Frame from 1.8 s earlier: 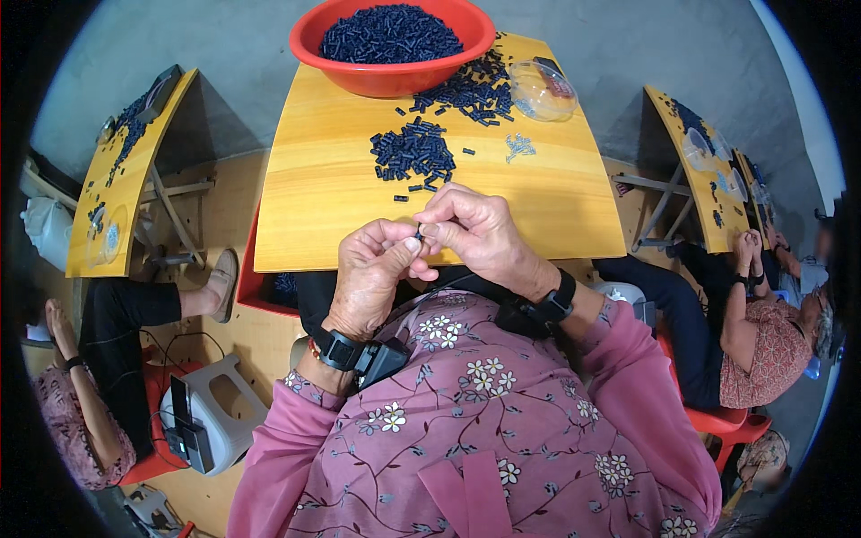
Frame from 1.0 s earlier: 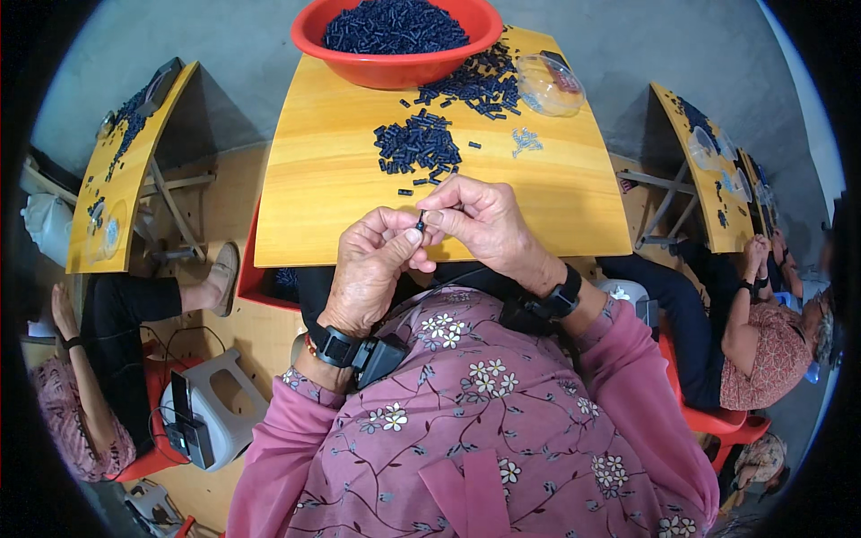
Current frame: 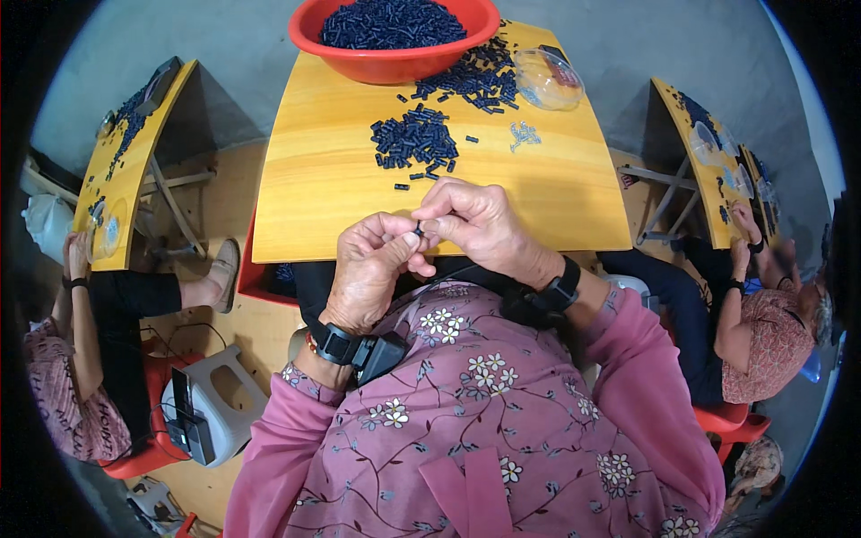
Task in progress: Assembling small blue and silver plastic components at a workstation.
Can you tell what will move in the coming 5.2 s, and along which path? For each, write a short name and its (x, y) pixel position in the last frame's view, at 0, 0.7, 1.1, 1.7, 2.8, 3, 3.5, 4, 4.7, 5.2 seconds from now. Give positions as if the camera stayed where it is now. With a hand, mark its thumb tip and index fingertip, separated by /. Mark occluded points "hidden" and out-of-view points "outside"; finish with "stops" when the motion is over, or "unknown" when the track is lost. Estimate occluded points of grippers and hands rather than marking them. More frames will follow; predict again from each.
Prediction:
small dark blue plastic insert: (418, 225) (421, 211) (418, 210) (416, 221) (438, 204) (436, 212) (457, 214) stops
left hand: (414, 233)/(419, 231) (408, 224)/(414, 216) (405, 221)/(414, 218) (410, 228)/(414, 227) (408, 228)/(400, 217) (408, 228)/(403, 220) (412, 230)/(406, 224) (413, 231)/(409, 226) (407, 226)/(407, 222) (406, 230)/(413, 219)
right hand: (427, 222)/(425, 223) (433, 208)/(424, 202) (430, 210)/(420, 205) (428, 218)/(420, 218) (449, 204)/(440, 198) (444, 207)/(434, 200) (425, 223)/(424, 216) (427, 224)/(436, 218) (426, 225)/(429, 224) (437, 224)/(437, 226)

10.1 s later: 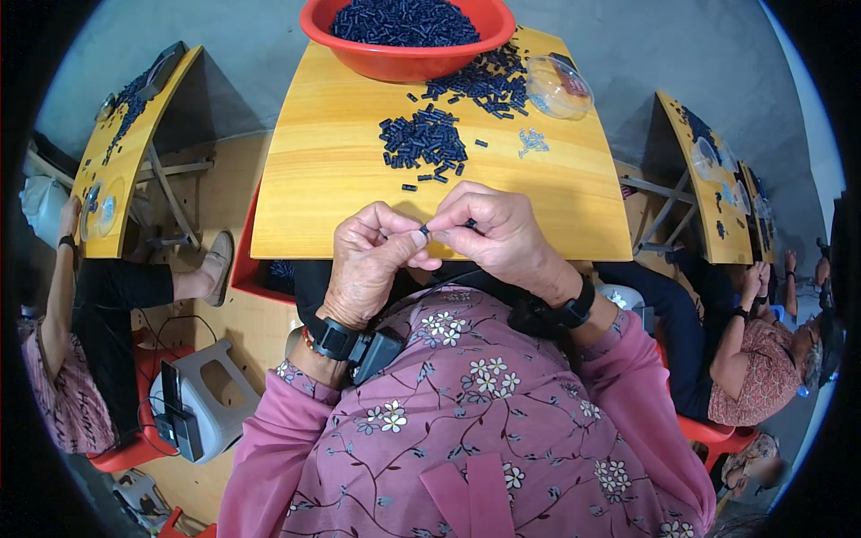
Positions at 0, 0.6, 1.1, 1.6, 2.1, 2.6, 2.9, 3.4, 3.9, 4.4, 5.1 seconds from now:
dark blue plastic sleeve: (424, 231) (419, 220) stops
small dark blue plastic insert: (470, 223) (470, 206) (458, 204) (447, 203) (441, 209) (424, 210) (423, 210) (423, 214) stops
left hand: (419, 233)/(412, 232) (414, 223)/(414, 215) (411, 221)/(412, 211) (409, 218)/(412, 213) (410, 223)/(414, 214) (412, 222)/(418, 215) (412, 224)/(419, 216) (417, 227)/(420, 215) (419, 230)/(417, 225) (418, 227)/(417, 221) (411, 222)/(411, 218)
right hand: (441, 235)/(439, 230) (453, 208)/(440, 193) (462, 189)/(455, 187) (458, 197)/(441, 190) (452, 207)/(444, 201) (436, 209)/(426, 200) (436, 208)/(427, 200) (440, 208)/(430, 208) (435, 214)/(426, 214) (434, 212)/(421, 206) (428, 218)/(414, 210)

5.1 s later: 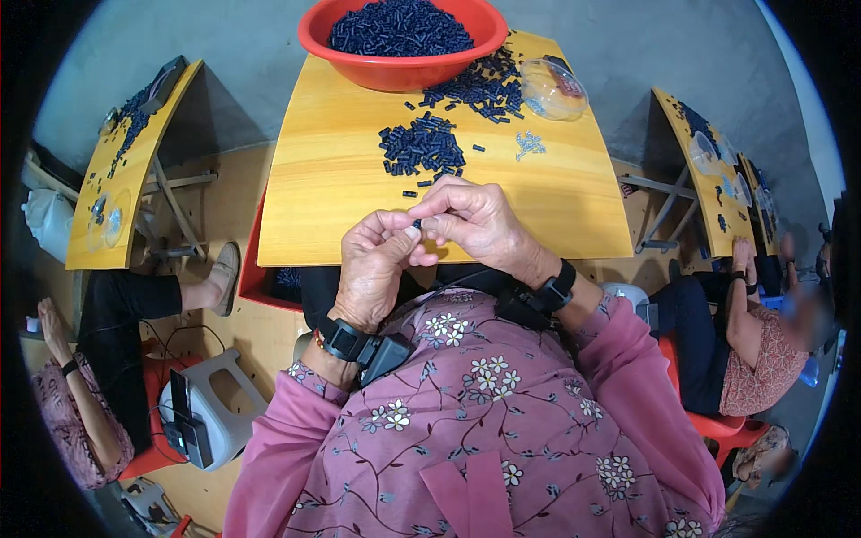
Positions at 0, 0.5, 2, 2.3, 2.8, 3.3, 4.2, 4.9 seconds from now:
dark blue plastic sleeve: (417, 225) (413, 217) (411, 223) (260, 197) hidden hidden hidden hidden
dark blue plastic sleeve: (478, 148) (478, 148) (478, 148) (478, 148) (477, 148) (472, 184) (426, 223) (427, 223)
left hand: (413, 227)/(412, 223) (405, 223)/(411, 219) (403, 231)/(406, 234) (260, 195)/(253, 198) (234, 226)/(228, 225) (340, 197)/(339, 186) (415, 221)/(423, 217) (416, 222)/(424, 219)
right hand: (429, 223)/(415, 215) (424, 245)/(416, 210) (418, 245)/(409, 211) (478, 217)/(478, 208) (487, 151)/(488, 148) (477, 190)/(471, 183) (534, 158)/(532, 155) (528, 159)/(524, 154)

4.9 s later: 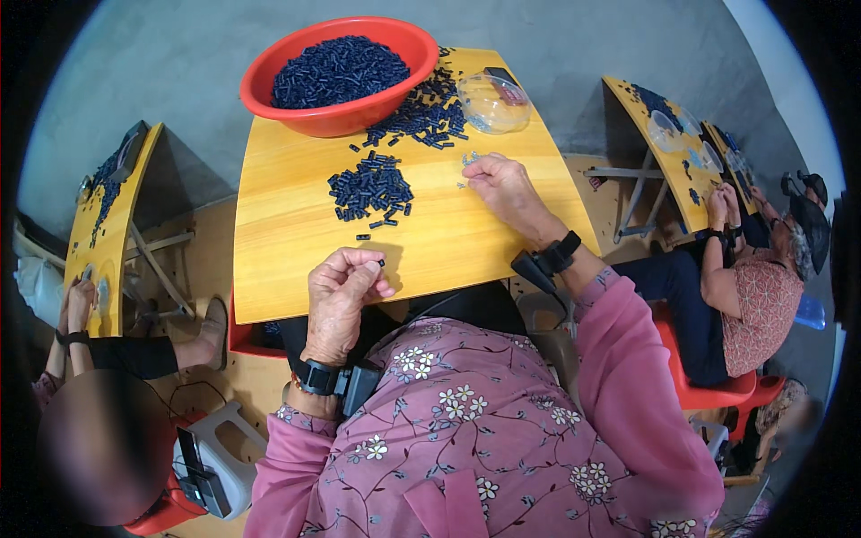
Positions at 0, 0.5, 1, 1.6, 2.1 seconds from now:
right hand: (477, 179)/(472, 175) (472, 187)/(473, 189) (462, 179)/(465, 177) (470, 167)/(465, 162) (423, 190)/(422, 186)

